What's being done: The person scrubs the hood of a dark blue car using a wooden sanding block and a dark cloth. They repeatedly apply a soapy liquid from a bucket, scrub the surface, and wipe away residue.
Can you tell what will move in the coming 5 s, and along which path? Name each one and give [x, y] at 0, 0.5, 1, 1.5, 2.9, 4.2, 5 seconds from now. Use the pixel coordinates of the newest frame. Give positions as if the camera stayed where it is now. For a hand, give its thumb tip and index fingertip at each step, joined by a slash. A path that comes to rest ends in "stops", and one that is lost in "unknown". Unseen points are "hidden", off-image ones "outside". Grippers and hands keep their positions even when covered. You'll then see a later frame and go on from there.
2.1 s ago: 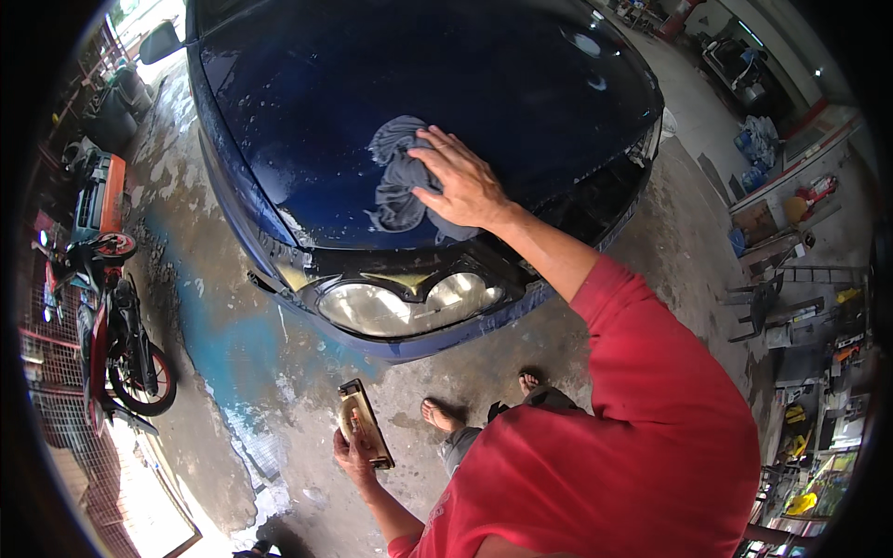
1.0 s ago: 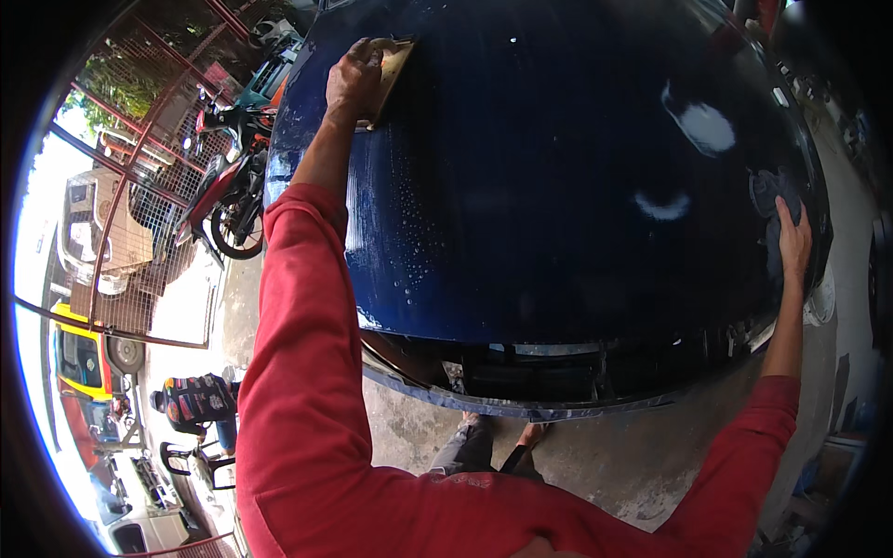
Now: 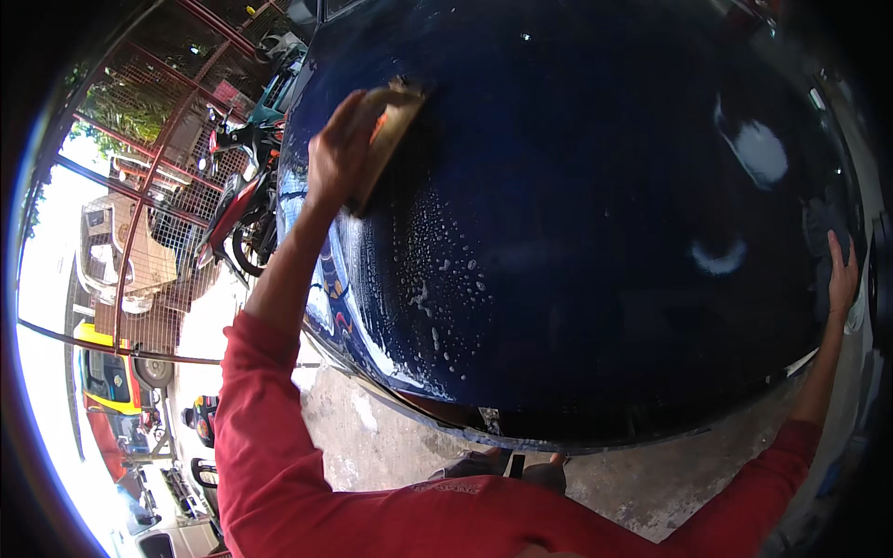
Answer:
wooden sanding block with handle: [382, 144] [450, 227] [535, 328] [556, 354] [507, 276] [489, 240] [662, 278]
dark gray cloth: [825, 251] [817, 241] [808, 227] [806, 226] [807, 226] [807, 225] [828, 242]
left hand: [371, 125]/[366, 99] [437, 207]/[444, 166] [510, 307]/[508, 255] [537, 327]/[530, 275] [493, 254]/[470, 210] [472, 210]/[455, 168] [665, 251]/[673, 201]
right hand: [833, 239]/[846, 229] [831, 235]/[829, 212] [817, 210]/[831, 200] [815, 210]/[828, 200] [815, 211]/[827, 196] [815, 211]/[826, 200] [774, 273]/[824, 210]

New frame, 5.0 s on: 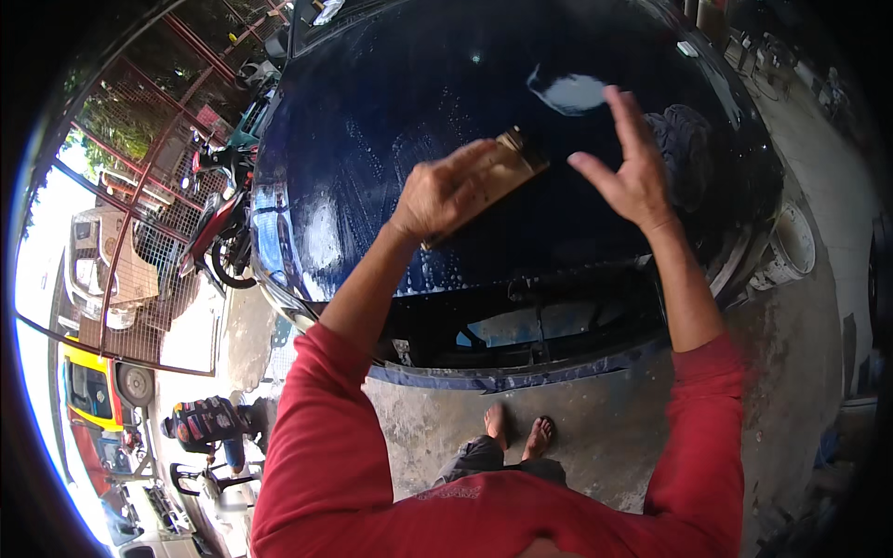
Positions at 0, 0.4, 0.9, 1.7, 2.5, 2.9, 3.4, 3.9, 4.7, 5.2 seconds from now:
wooden sanding block with handle: [484, 187] [474, 207] [438, 134] [456, 192] [450, 92] [452, 108] [447, 152] [427, 205] [354, 131] [350, 127]
left hand: [477, 165]/[482, 134] [338, 179]/[327, 155] [317, 210]/[303, 191] [314, 213]/[301, 195] [310, 213]/[298, 195] [310, 214]/[300, 197] [311, 215]/[301, 198] [312, 214]/[300, 197] [285, 212]/[291, 204] [285, 211]/[292, 204]
right hand: [582, 162]/[618, 100] [486, 222]/[480, 181] [426, 115]/[437, 95] [454, 165]/[456, 133] [433, 65]/[449, 59] [438, 82]/[448, 69] [439, 133]/[441, 107] [423, 190]/[416, 158] [334, 119]/[344, 108] [331, 118]/[344, 105]

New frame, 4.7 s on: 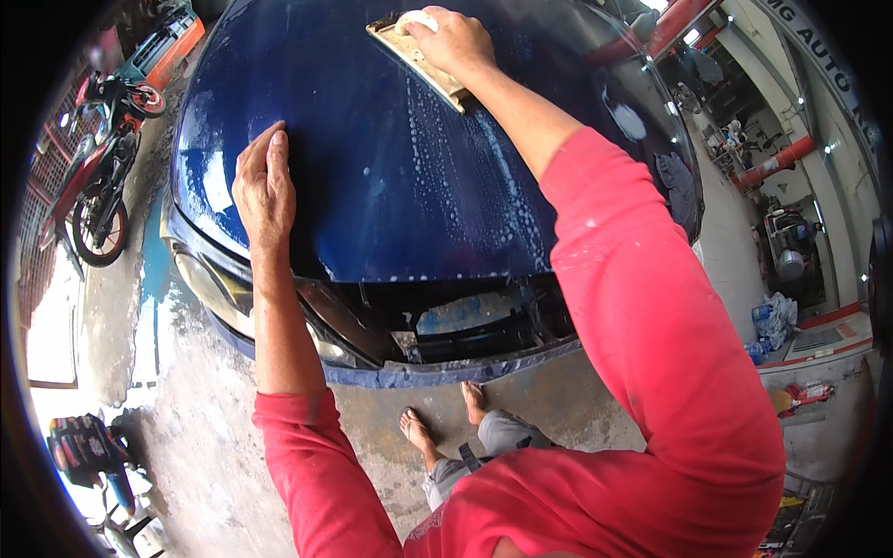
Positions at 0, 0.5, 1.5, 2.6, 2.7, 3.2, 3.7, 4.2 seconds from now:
wooden sanding block with handle: [421, 60] [412, 52] [512, 140] [545, 156] [526, 75] [554, 132] [478, 215] [517, 221]
left hand: [278, 136]/[277, 128] [276, 135]/[276, 129] [278, 132]/[276, 126] [275, 139]/[273, 129] [270, 137]/[268, 129] [275, 135]/[273, 128] [321, 139]/[302, 111] [502, 219]/[519, 164]
right hand: [411, 34]/[419, 28] [401, 30]/[413, 24] [514, 109]/[520, 88] [550, 126]/[556, 106] [528, 52]/[532, 45] [568, 103]/[565, 87] [478, 226]/[468, 184] [707, 186]/[709, 174]

